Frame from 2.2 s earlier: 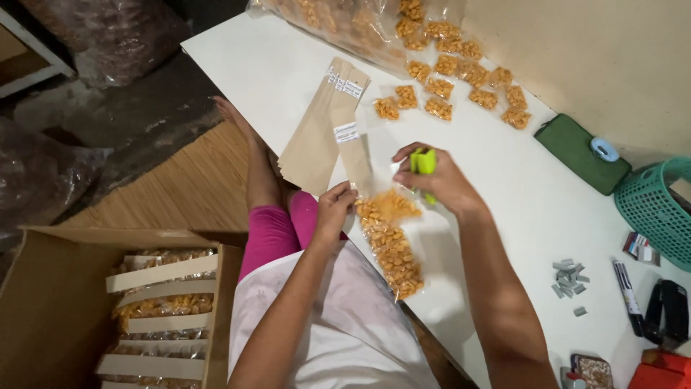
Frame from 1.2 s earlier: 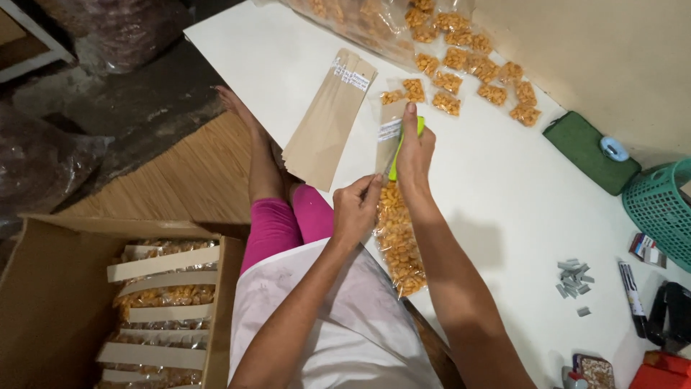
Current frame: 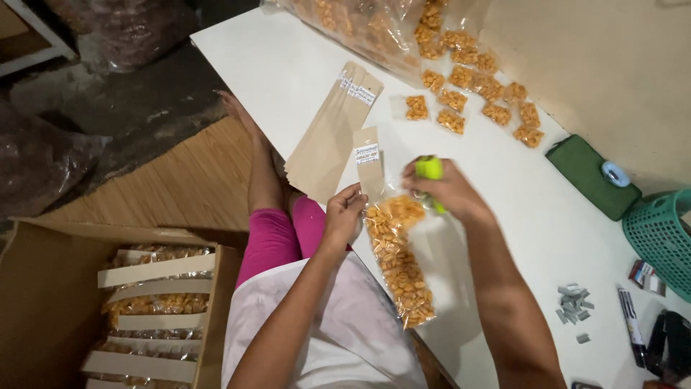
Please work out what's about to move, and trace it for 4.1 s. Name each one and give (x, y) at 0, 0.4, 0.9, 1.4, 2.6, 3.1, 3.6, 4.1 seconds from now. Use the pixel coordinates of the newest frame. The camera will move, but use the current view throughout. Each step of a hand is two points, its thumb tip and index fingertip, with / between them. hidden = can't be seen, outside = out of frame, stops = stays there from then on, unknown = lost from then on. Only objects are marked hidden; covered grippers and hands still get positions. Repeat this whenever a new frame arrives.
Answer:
lime green stapler: (431, 178) (418, 181) (418, 159) (394, 114) (440, 153) (418, 156) (488, 256) (462, 266)
labelled cardboard strip with snack packets: (387, 227) (388, 226) (400, 225) (386, 240) (400, 237) (405, 240) (280, 206) (154, 292)
small snack packet: (404, 210) (387, 207) (399, 202) hidden hidden hidden hidden hidden
small snack packet: (417, 107) (417, 107) (417, 107) (414, 99) (396, 197) (401, 206) hidden hidden
left hand: (364, 198)/(365, 186) (375, 186)/(379, 188) (391, 187)/(395, 187) (362, 190)/(367, 195) (383, 178)/(390, 179) (392, 189)/(397, 186) (190, 265)/(200, 248) (251, 303)/(248, 304)
right hand: (405, 183)/(405, 173) (391, 180)/(395, 175) (430, 119)/(410, 136) (389, 123)/(402, 104) (460, 119)/(436, 138) (423, 113)/(416, 138) (500, 218)/(482, 235) (462, 231)/(454, 246)

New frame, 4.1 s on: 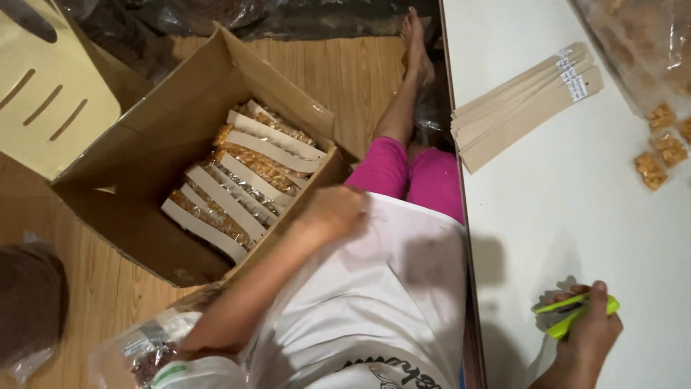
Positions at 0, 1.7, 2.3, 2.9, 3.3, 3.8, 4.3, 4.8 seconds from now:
lime green stapler: (572, 314) (657, 36) (647, 120) outside (530, 271) (599, 279) (613, 268) (645, 263)
labelled cardboard strip: hidden hidden hidden (508, 132) (465, 110) (620, 138) (634, 157) (650, 172)
small snack packet: hidden hidden hidden (554, 247) (554, 247) (520, 270) (533, 264) (534, 268)
left hand: (363, 214)/(356, 213) (510, 121)/(494, 117) (503, 127)/(499, 118) (463, 156)/(470, 153) (451, 182)/(454, 175) (544, 203)/(551, 202) (549, 242)/(544, 237) (548, 249)/(545, 252)
right hand: (599, 284)/(577, 292) (643, 71)/(656, 67) (639, 127)/(633, 97) (668, 246)/(689, 214) (518, 272)/(544, 265) (562, 263)/(571, 255) (566, 247)/(585, 246) outside/(656, 239)

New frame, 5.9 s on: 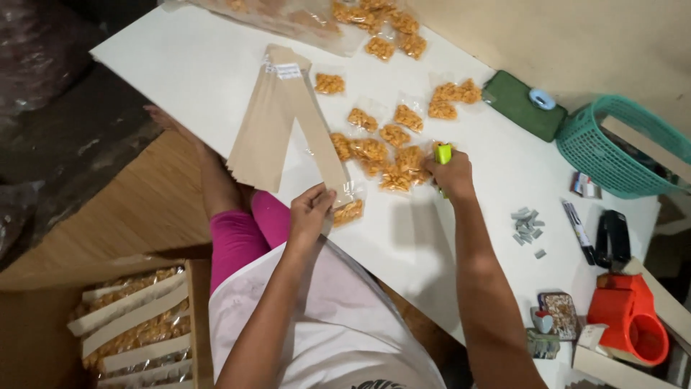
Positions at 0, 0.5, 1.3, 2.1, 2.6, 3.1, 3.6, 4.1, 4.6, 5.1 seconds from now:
lime green stapler: (443, 158) (388, 172) (394, 162) (439, 177) (429, 192) (383, 174) (381, 173) (428, 168) (389, 180) (394, 165)
labelled cardboard strip: (312, 130) (326, 104) (388, 103) (317, 140) (325, 140) (330, 132) (372, 125) (322, 155) (330, 148) (338, 142)
small snack packet: (415, 162) (358, 204) (378, 208) (354, 227) (358, 229) hidden hidden hidden hidden hidden
small snack packet: hidden (422, 166) (422, 166) (426, 162) (395, 226) (359, 218) (371, 221) (357, 224) hidden hidden
small snack packet: (396, 178) (396, 178) (396, 178) (396, 178) (396, 178) (396, 178) (396, 178) (396, 178) (358, 216) (361, 213)
left hand: (330, 194)/(330, 186) (336, 191)/(342, 183) (366, 197)/(371, 195) (334, 207)/(334, 199) (335, 202)/(338, 195) (344, 197)/(346, 195) (361, 205)/(366, 203) (336, 205)/(339, 204) (334, 202)/(340, 194) (346, 200)/(350, 199)
right hand: (425, 166)/(429, 164) (364, 183)/(368, 174) (401, 120)/(390, 134) (432, 185)/(441, 167) (400, 211)/(399, 196) (360, 189)/(363, 172) (385, 129)/(373, 145) (403, 175)/(419, 172) (369, 192)/(372, 186) (385, 146)/(380, 148)

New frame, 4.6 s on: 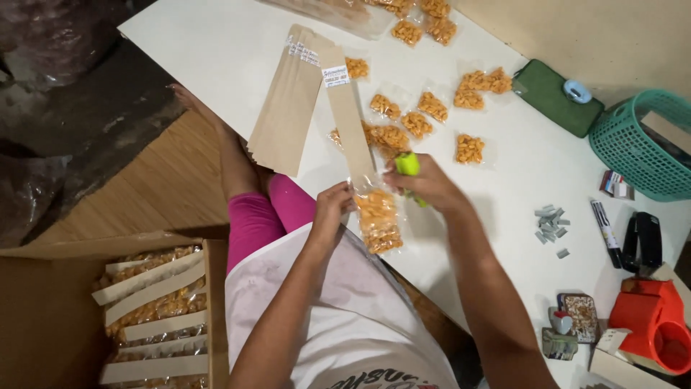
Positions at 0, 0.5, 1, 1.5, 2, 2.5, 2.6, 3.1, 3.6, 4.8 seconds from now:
lime green stapler: (409, 171) (414, 155) (404, 162) (488, 153) (403, 164) (407, 153) (403, 153) (427, 114) (446, 174) (410, 142)
labelled cardboard strip: (350, 135) (359, 130) (392, 131) (351, 154) (362, 148) (383, 148) (386, 149) (349, 160) (349, 161) (378, 162)
small snack packet: (376, 205) (379, 203) (390, 210) (370, 206) hidden hidden hidden hidden hidden hidden
small snack packet: (469, 149) (469, 149) (469, 149) (459, 145) (375, 197) (389, 200) (390, 200) (376, 200) hidden hidden
small snack packet: (417, 124) (417, 124) (417, 124) (417, 124) (417, 124) (417, 124) (417, 124) (425, 150) (431, 168) (386, 195)
left hand: (351, 190)/(357, 183) (363, 189)/(367, 188) (376, 195)/(380, 193) (352, 188)/(355, 185) (354, 184)/(358, 178) (372, 185)/(374, 184) (375, 186)/(379, 184) (353, 187)/(357, 188) (351, 186)/(354, 183) (371, 180)/(374, 177)
right hand: (388, 181)/(391, 176) (407, 135)/(401, 138) (405, 119)/(397, 139) (479, 160)/(486, 161) (380, 176)/(386, 166) (419, 111)/(400, 133) (408, 110)/(394, 124) (408, 117)/(415, 119) (435, 180)/(447, 164) (422, 101)/(410, 126)

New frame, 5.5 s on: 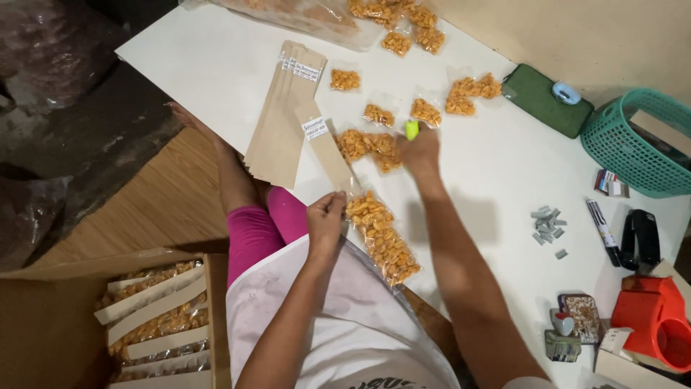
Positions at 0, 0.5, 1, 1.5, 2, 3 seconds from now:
lime green stapler: (411, 130) (417, 157) (396, 159) (399, 146) (378, 154) (428, 204)
labelled cardboard strip: (345, 186) (352, 184) (357, 181) (371, 186) (368, 191) (361, 207)
small snack packet: (388, 159) (392, 178) (371, 197) (378, 201) (373, 203) (367, 211)
small snack packet: (380, 143) (380, 143) (380, 143) hidden hidden (411, 183)
left hand: (342, 197)/(347, 197) (343, 188)/(345, 180) (357, 184)/(356, 179) (367, 181)/(371, 181) (360, 190)/(364, 186) (347, 192)/(349, 189)
right hand: (394, 143)/(404, 138) (392, 174)/(390, 159) (371, 170)/(373, 153) (402, 103)/(392, 125) (369, 115)/(367, 138) (417, 212)/(429, 197)

